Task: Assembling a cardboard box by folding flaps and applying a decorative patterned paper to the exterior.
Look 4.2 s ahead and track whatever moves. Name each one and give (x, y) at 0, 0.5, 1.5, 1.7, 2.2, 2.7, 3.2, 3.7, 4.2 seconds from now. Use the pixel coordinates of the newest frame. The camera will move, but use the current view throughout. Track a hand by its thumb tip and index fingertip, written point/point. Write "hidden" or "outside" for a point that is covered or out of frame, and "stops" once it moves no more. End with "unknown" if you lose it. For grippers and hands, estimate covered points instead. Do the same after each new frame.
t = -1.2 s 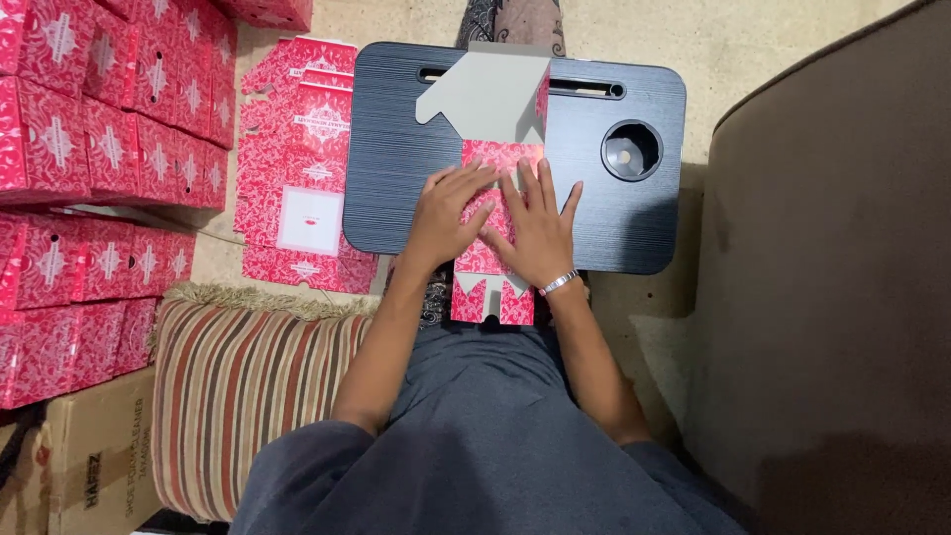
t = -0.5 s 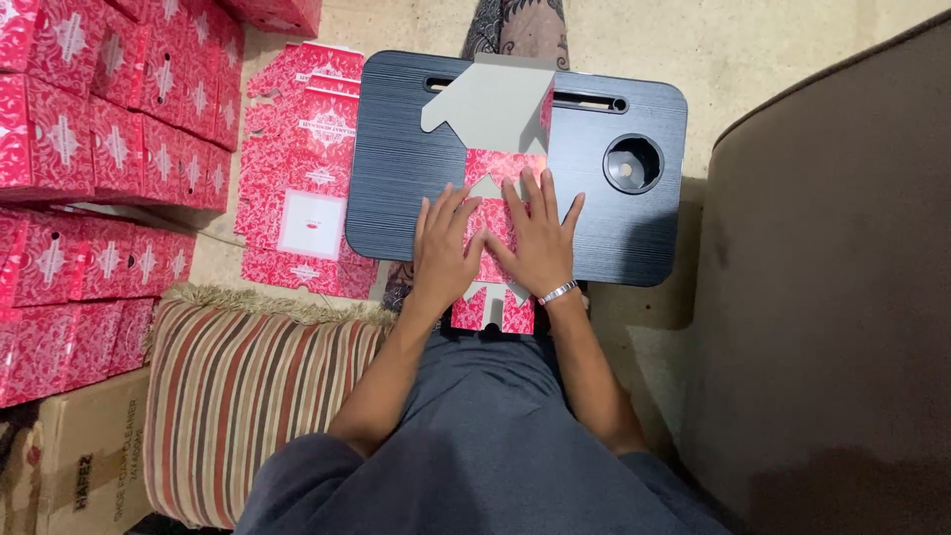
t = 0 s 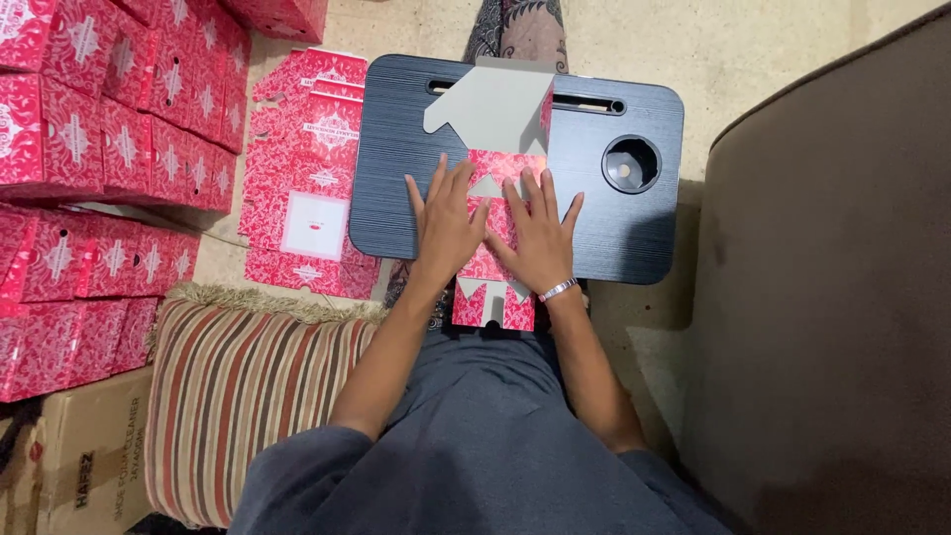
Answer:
pink patterned partly folded cardboard box: (504, 196) (503, 192) (504, 194) (506, 194) (501, 200) (498, 209) (500, 219) (504, 226) (505, 225)
left hand: (490, 201)/(474, 167) (492, 191)/(481, 154) (498, 214)/(484, 197) (514, 206)/(486, 186) (463, 157)/(423, 108) (453, 152)/(404, 101) (493, 184)/(503, 168) (487, 206)/(489, 169) (480, 220)/(474, 189)

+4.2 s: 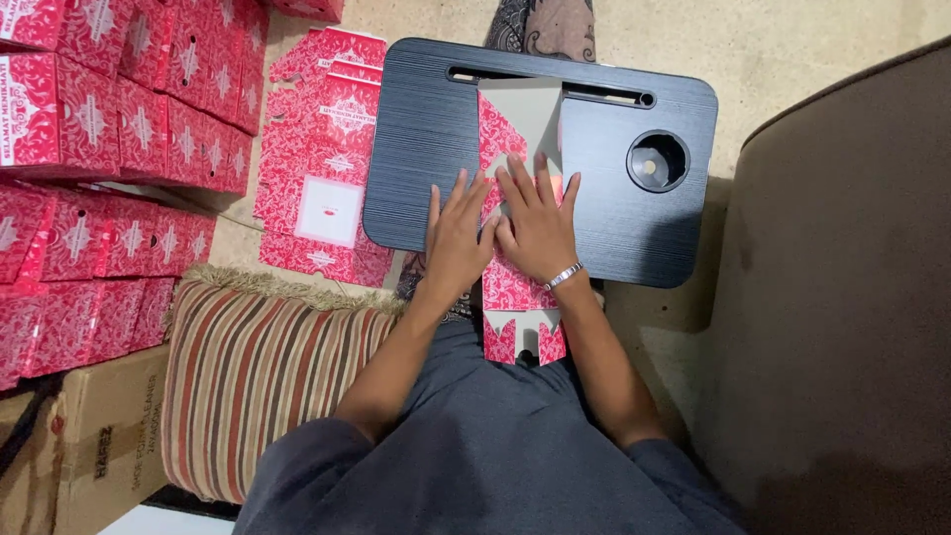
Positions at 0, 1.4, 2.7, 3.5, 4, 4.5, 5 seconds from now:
pink patterned partly folded cardboard box: (522, 221) (521, 216) (548, 144) (545, 136) (545, 149) (526, 147) (494, 144)
left hand: (497, 215)/(491, 183) (474, 197)/(494, 167) (487, 273)/(505, 235) (501, 311)/(507, 265) (512, 206)/(512, 163) (536, 205)/(520, 150) (509, 182)/(507, 173)
right hand: (503, 220)/(498, 169) (501, 210)/(500, 161) (532, 127)/(538, 76) (535, 112)/(539, 60) (587, 158)/(584, 115) (543, 293)/(558, 280) (574, 197)/(584, 198)

